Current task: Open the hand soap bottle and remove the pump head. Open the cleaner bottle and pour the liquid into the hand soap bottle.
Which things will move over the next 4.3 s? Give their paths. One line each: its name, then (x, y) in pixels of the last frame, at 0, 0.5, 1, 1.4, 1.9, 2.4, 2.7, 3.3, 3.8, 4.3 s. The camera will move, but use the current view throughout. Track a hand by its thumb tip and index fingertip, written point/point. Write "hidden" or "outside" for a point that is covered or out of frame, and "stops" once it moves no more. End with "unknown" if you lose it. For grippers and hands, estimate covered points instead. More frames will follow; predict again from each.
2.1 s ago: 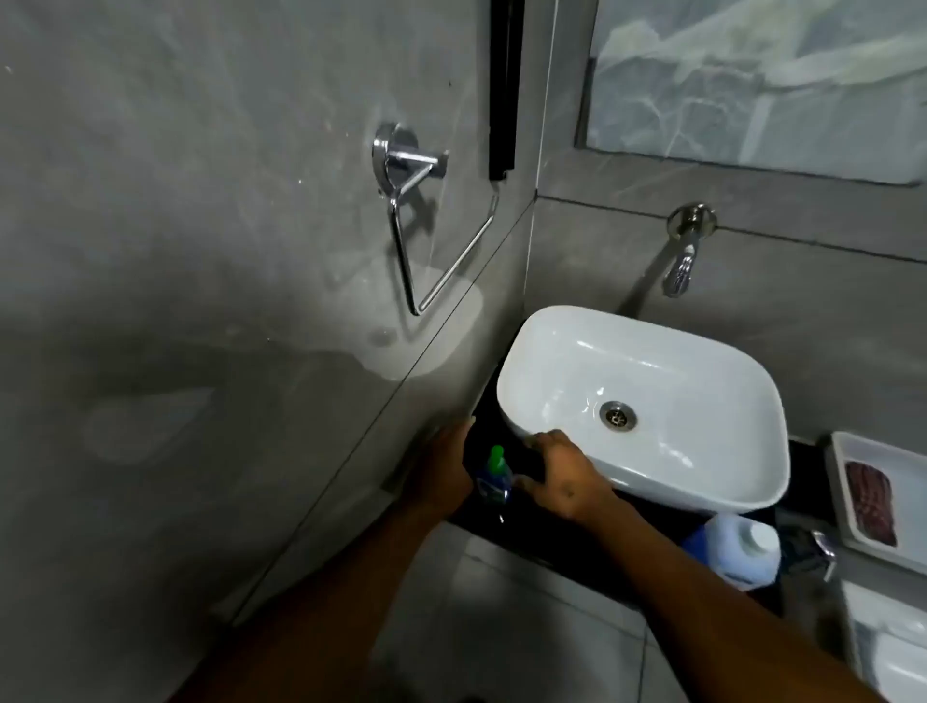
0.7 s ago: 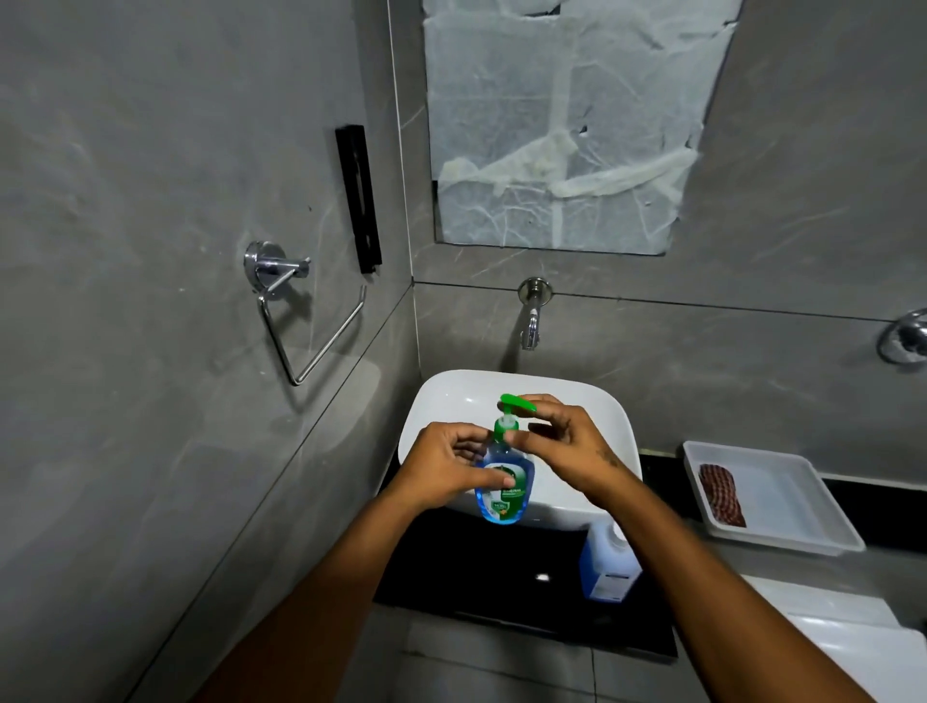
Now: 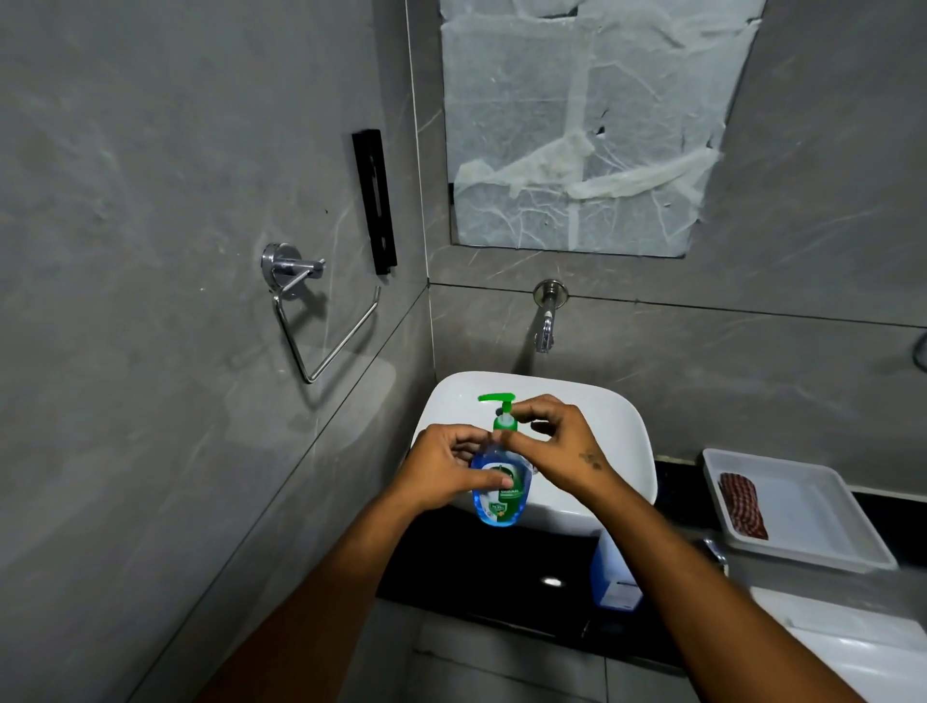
clear blue hand soap bottle: (501, 487) (495, 478) (494, 478) (489, 478) (487, 478) (438, 531) (400, 589) (408, 568) (440, 565) (438, 560)
green pump head with tube: (504, 415) (500, 410) (500, 408) (508, 377) (537, 349) (503, 467) (452, 538) (463, 534) stops
left hand: (512, 481)/(501, 444) (507, 468)/(499, 431) (499, 468)/(494, 435) (498, 475)/(489, 442) (497, 478)/(485, 445) (441, 547)/(430, 509) (408, 606)/(398, 562) (413, 594)/(405, 552) (443, 588)/(434, 552) (529, 551)/(496, 496)
right hand: (494, 431)/(502, 408) (491, 424)/(492, 400) (490, 421)/(500, 401) (497, 393)/(503, 371) (530, 367)/(543, 345) (500, 482)/(503, 463) (457, 550)/(461, 543) (454, 578)/(443, 557) (470, 580)/(461, 560) (580, 537)/(580, 520)

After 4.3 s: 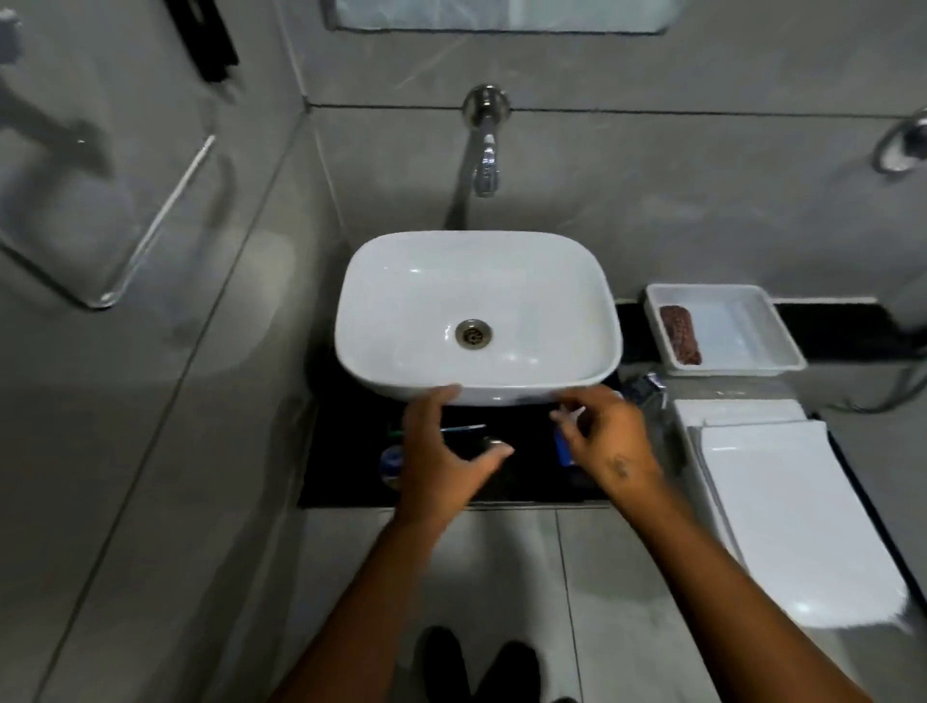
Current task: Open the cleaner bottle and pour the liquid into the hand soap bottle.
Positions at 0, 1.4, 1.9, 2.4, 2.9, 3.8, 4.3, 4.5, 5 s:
clear blue hand soap bottle: (391, 464) (391, 464) (391, 464) (391, 464) (391, 464) (391, 464) (421, 451) (497, 436) (535, 374)
translucent white cleaner bottle: (568, 439) (617, 400) (611, 413) (593, 418) (567, 427) (598, 448) (607, 441) (630, 406) (660, 332)
small white screw cap: hidden (641, 338) (645, 358) (650, 377) (604, 431) hidden hidden hidden (622, 451)
left hand: (505, 448)/(455, 393) (629, 419)/(613, 362) (614, 433)/(597, 387) (601, 441)/(582, 388) (571, 457)/(553, 402) (414, 489)/(364, 413) (441, 479)/(418, 456) (509, 455)/(497, 418) (560, 389)/(543, 345)
right hand: (558, 418)/(555, 399) (623, 354)/(630, 333) (627, 376)/(637, 339) (655, 393)/(633, 364) (605, 449)/(605, 429) (598, 485)/(598, 419) (599, 478)/(628, 403) (623, 442)/(650, 356) (649, 376)/(661, 279)

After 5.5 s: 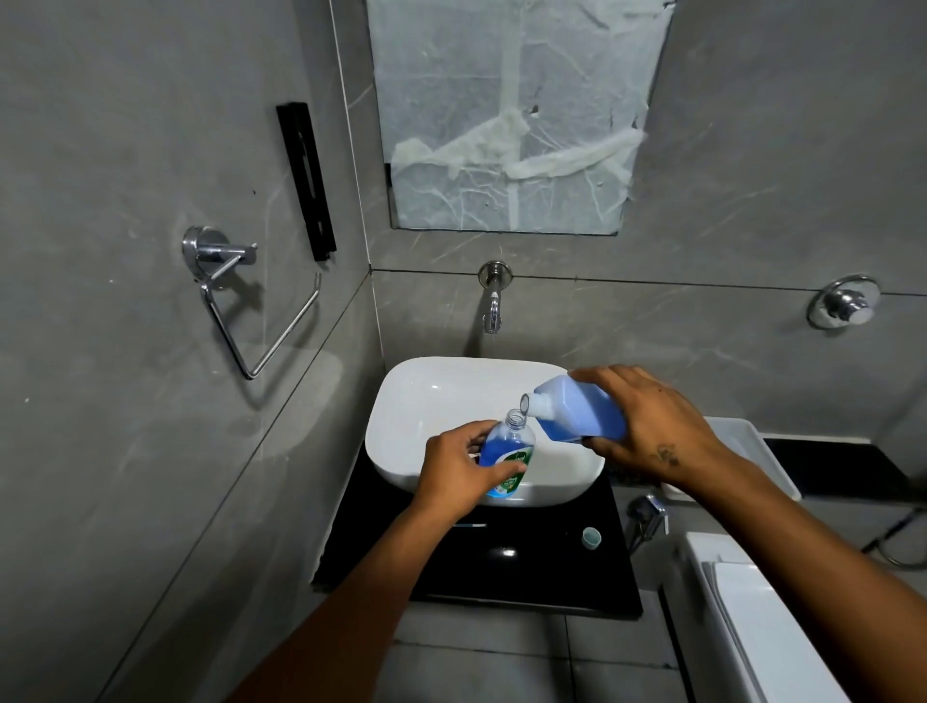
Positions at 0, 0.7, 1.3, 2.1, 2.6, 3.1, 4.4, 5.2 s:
translucent white cleaner bottle: (578, 410) (578, 402) (569, 395) (571, 391) (571, 390) (570, 388) (570, 395) (561, 451)
left hand: (522, 467)/(506, 431) (524, 464)/(509, 430) (519, 464)/(501, 430) (521, 466)/(504, 434) (522, 463)/(504, 433) (522, 463)/(501, 430) (517, 467)/(499, 434) (509, 479)/(489, 442)
right hand: (584, 443)/(576, 374) (588, 430)/(571, 368) (584, 424)/(563, 363) (585, 417)/(566, 360) (586, 416)/(565, 358) (587, 414)/(564, 356) (588, 421)/(563, 362) (554, 474)/(564, 413)

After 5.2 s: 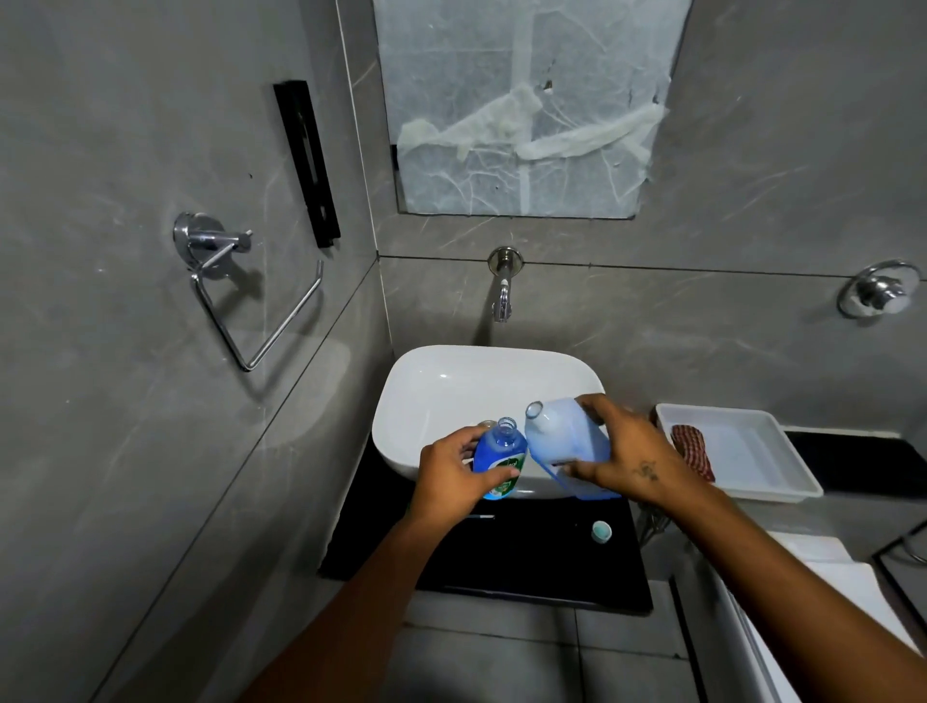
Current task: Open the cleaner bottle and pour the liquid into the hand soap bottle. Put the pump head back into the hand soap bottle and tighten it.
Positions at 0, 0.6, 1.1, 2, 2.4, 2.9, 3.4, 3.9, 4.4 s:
clear blue hand soap bottle: (500, 459) (474, 487) (410, 528) (401, 513) (486, 474) (501, 480) (491, 469) (496, 459) (494, 459)
green pump head with tube: hidden hidden hidden (415, 401) (489, 354) (532, 351) (499, 415) (502, 402) (502, 403)
translucent white cleaner bottle: (571, 446) (561, 530) stops
left hand: (516, 473)/(496, 435) (483, 507)/(472, 468) (427, 552)/(411, 510) (413, 525)/(392, 489) (493, 488)/(481, 448) (512, 492)/(499, 451) (503, 472)/(491, 435) (508, 460)/(496, 422) (506, 461)/(493, 423)
right hand: (563, 471)/(575, 407) (574, 566)/(578, 508) (470, 479)/(463, 467) (421, 413)/(424, 394) (494, 364)/(501, 337) (527, 357)/(534, 322) (489, 432)/(492, 405) (497, 429)/(498, 394) (487, 425)/(488, 388)

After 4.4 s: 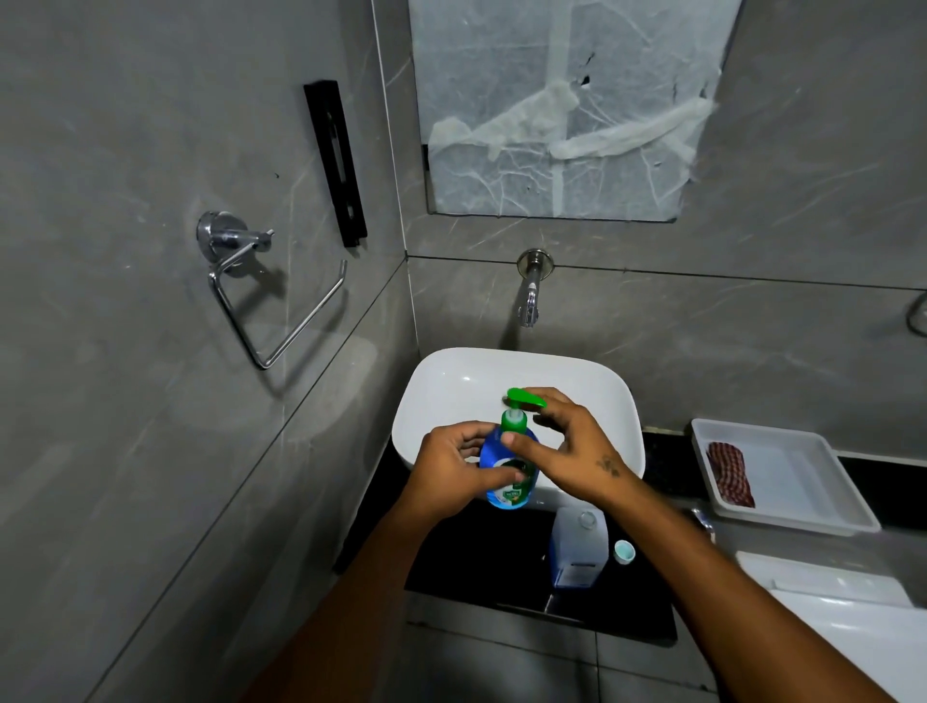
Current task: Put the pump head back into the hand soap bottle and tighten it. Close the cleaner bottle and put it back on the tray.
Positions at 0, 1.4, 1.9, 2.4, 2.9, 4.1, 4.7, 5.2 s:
clear blue hand soap bottle: (508, 471) (486, 480) (439, 488) (392, 512) (396, 520) stops
green pump head with tube: (516, 415) (480, 427) (438, 450) (387, 490) (388, 495) stops
translucent white cleaner bottle: (578, 546) (578, 546) (578, 546) (578, 546) (578, 546) (581, 545) (605, 516) (600, 511)
small white screw cap: (624, 551) (624, 551) (624, 551) (624, 551) (624, 551) (633, 555) (623, 444) (632, 465)
left hand: (521, 474)/(510, 433) (496, 473)/(489, 443) (446, 507)/(448, 468) (397, 533)/(394, 496) (397, 545)/(390, 504) (591, 573)/(565, 522) (605, 534)/(588, 482) (607, 528)/(588, 474)
right hand: (502, 436)/(505, 397) (496, 406)/(469, 411) (474, 488)/(459, 482) (418, 511)/(411, 508) (418, 521)/(419, 511) (627, 566)/(632, 551) (620, 458)/(609, 419) (612, 469)/(646, 467)

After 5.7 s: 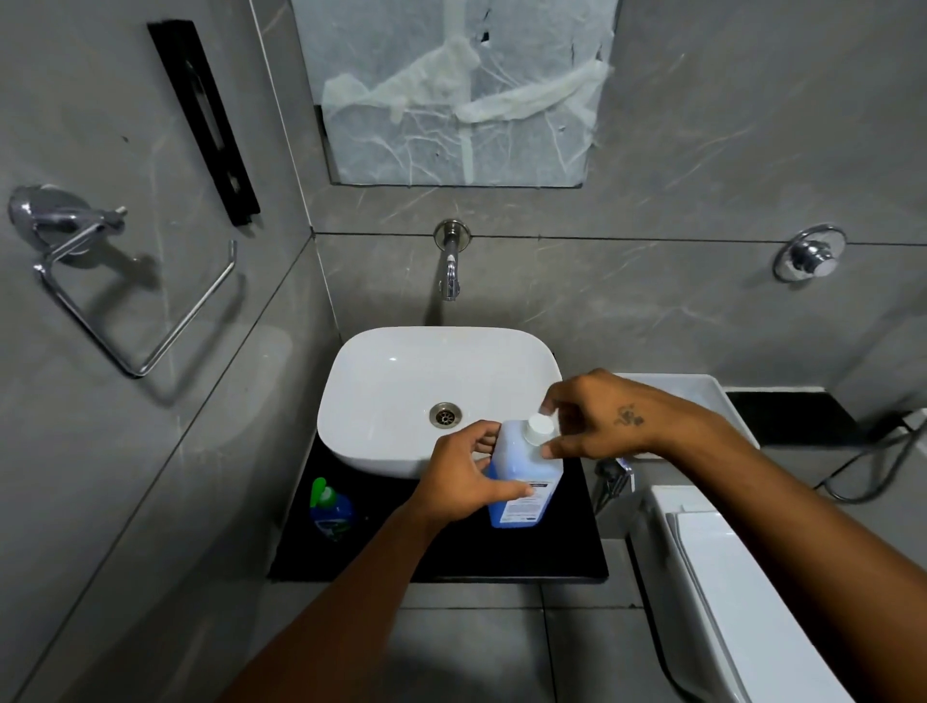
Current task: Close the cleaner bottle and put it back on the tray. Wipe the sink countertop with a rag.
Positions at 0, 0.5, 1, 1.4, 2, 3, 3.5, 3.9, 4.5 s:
translucent white cleaner bottle: (524, 475) (518, 470) (594, 434) (715, 389) (715, 404) stops
small white screw cap: (540, 428) (532, 414) (617, 389) (739, 357) (731, 385) stops
red checkered rag: (642, 415) (642, 415) (642, 415) (642, 415) (642, 415) (636, 399) (665, 426) (583, 513) (526, 529)
left hand: (531, 489)/(509, 440) (526, 476)/(501, 430) (602, 448)/(581, 403) (729, 404)/(699, 376) (722, 417)/(703, 394) (637, 418)/(621, 398) (644, 441)/(627, 413) (523, 554)/(511, 515) (468, 568)/(453, 527)
right hand: (542, 449)/(550, 421) (522, 427)/(547, 422) (636, 415)/(613, 442) (748, 382)/(726, 400) (738, 400)/(728, 410) (631, 411)/(638, 397) (656, 410)/(661, 406) (583, 511)/(592, 481) (524, 540)/(530, 502)

